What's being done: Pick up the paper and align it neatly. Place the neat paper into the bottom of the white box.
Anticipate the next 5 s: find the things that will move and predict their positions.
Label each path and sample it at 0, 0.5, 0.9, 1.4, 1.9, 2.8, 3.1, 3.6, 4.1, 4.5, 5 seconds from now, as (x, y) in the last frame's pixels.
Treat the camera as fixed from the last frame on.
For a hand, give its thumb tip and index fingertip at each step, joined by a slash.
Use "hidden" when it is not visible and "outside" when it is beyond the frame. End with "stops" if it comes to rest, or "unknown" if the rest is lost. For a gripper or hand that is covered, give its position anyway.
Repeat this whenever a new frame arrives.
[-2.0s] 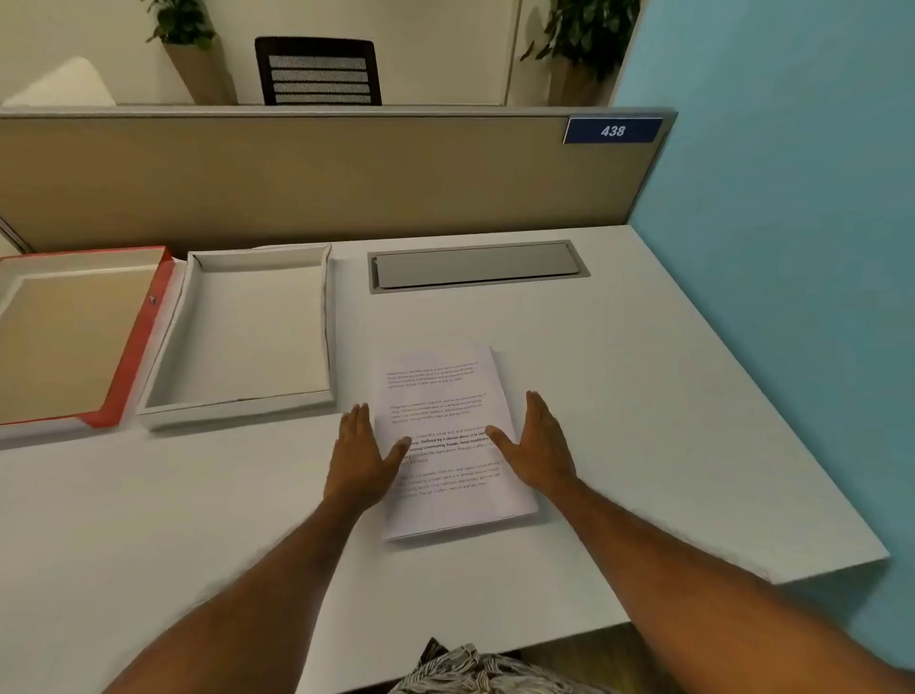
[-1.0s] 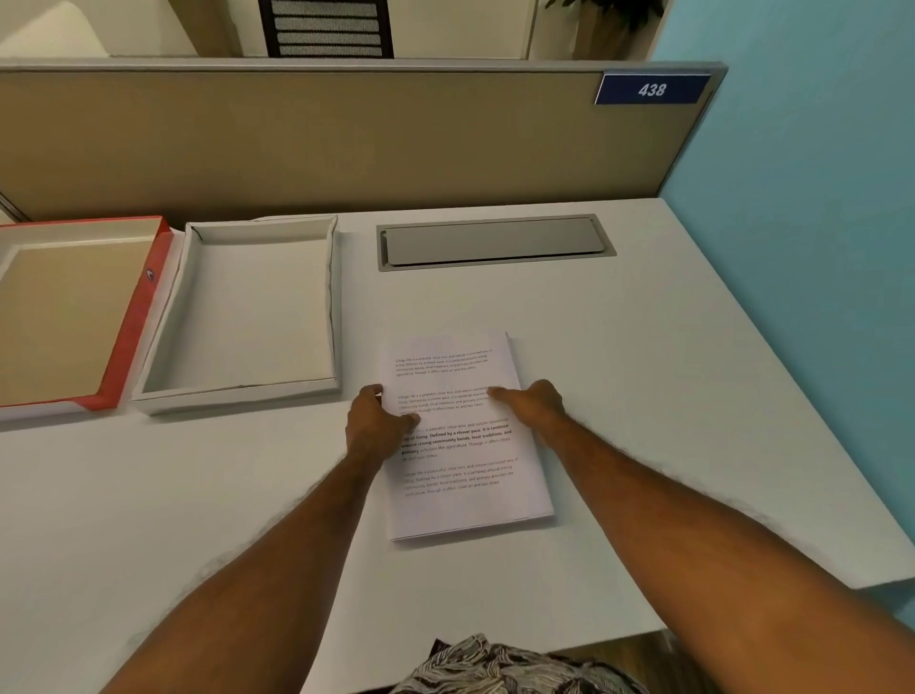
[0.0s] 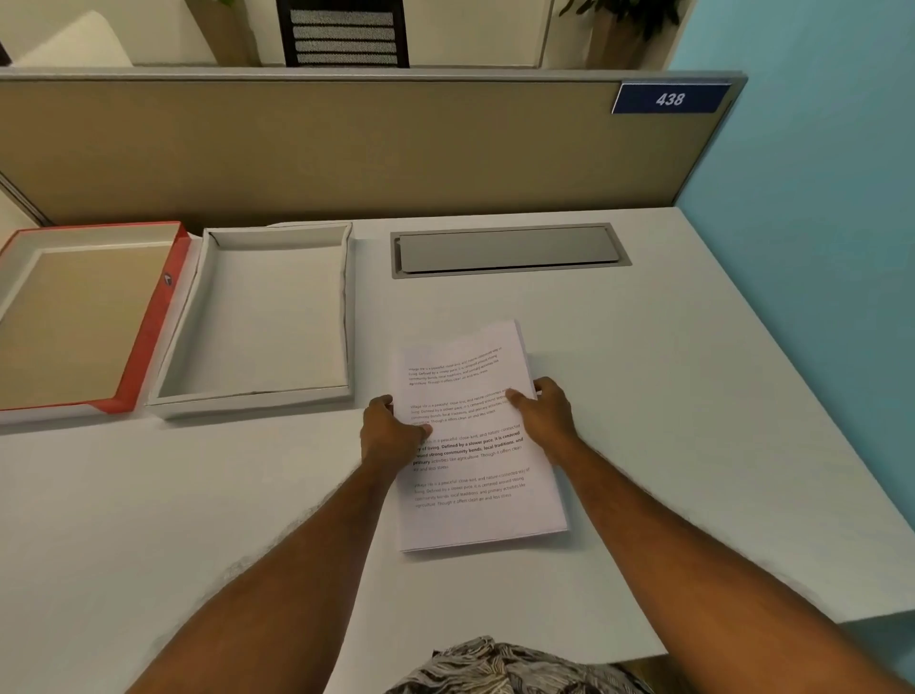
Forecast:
stack of printed white paper: (472, 434) (478, 381) (479, 341) (471, 351) (475, 344) (469, 341) (469, 329) (406, 385) (275, 351) (242, 302) (253, 297)
left hand: (434, 429)/(395, 404) (430, 365)/(422, 362) (422, 338)/(404, 322) (387, 255)/(398, 278) (370, 250)/(404, 252) (411, 376)/(407, 359) (407, 352)/(399, 353) (337, 390)/(334, 406) (215, 344)/(213, 364) (195, 296)/(194, 315) (218, 299)/(214, 309)
right hand: (511, 391)/(521, 392) (530, 355)/(540, 345) (535, 329)/(546, 306) (544, 262)/(551, 265) (573, 261)/(549, 266) (517, 364)/(526, 347) (521, 343)/(528, 337) (458, 376)/(469, 373) (335, 339)/(352, 344) (296, 294)/(316, 300) (306, 298)/(325, 301)

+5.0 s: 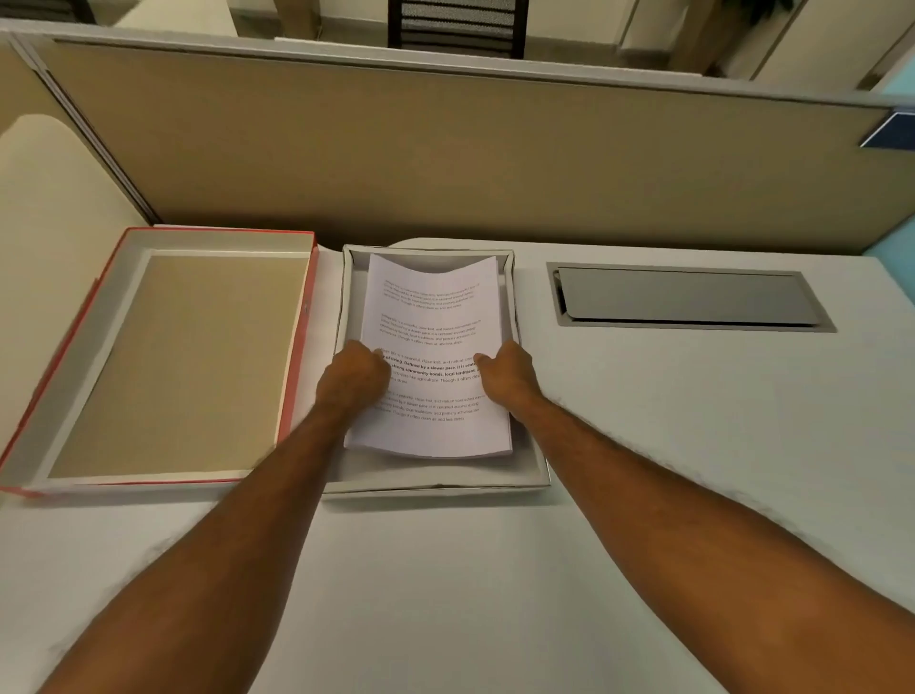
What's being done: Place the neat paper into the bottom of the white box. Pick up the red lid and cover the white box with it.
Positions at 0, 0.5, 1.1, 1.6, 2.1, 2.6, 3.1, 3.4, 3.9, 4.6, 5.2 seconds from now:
stack of printed white paper: (432, 356) (435, 363) (430, 375) (410, 402) stops
red box lid: (186, 358) (186, 358) (186, 358) (186, 358) (201, 353) (194, 350) (177, 320) (243, 295) (304, 301) (396, 310) (428, 311)
left hand: (382, 349)/(367, 355) (390, 361)/(365, 366) (387, 396)/(347, 359) (242, 469)/(174, 422) (81, 473)/outside (55, 452)/outside (52, 411)/outside (171, 419)/outside (204, 392)/(167, 356) (280, 393)/(280, 379) (322, 370)/(302, 353)
right hand: (480, 355)/(492, 355) (460, 377)/(484, 357) (416, 418)/(450, 367) (257, 515)/(312, 414) (199, 465)/(289, 396) (185, 472)/(262, 409) (161, 427)/(242, 363) outside/(94, 297) (209, 271)/(272, 251) (526, 340)/(509, 337) (560, 364)/(543, 366)

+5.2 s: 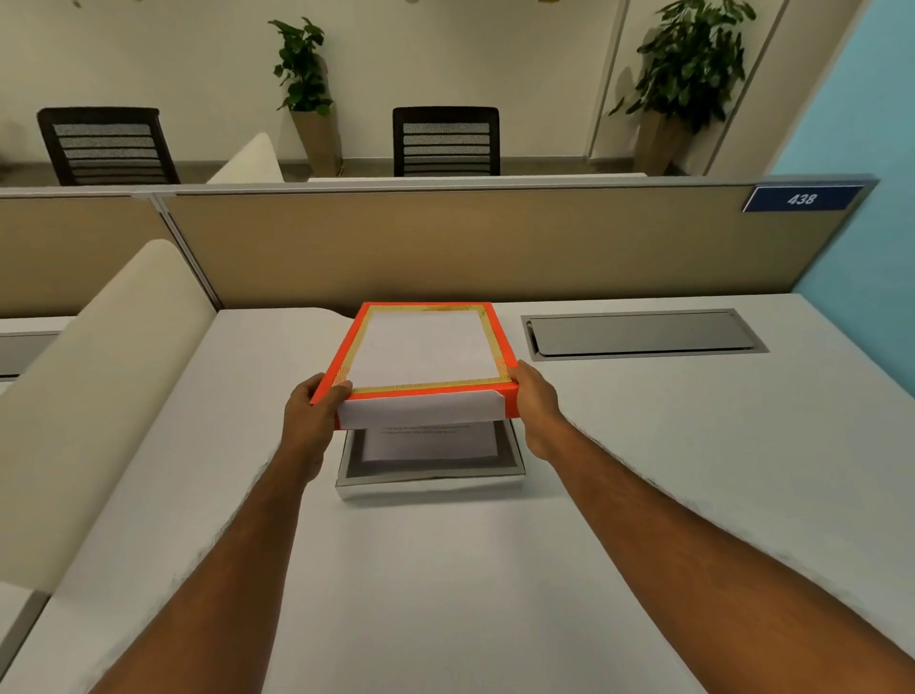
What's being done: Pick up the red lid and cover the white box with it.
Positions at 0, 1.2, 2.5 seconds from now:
red box lid: (425, 351) (430, 388) (430, 394)
left hand: (346, 380)/(332, 374) (372, 471)/(348, 444) (389, 377)/(369, 355)
right hand: (512, 364)/(502, 367) (501, 464)/(513, 433) (470, 373)/(487, 345)

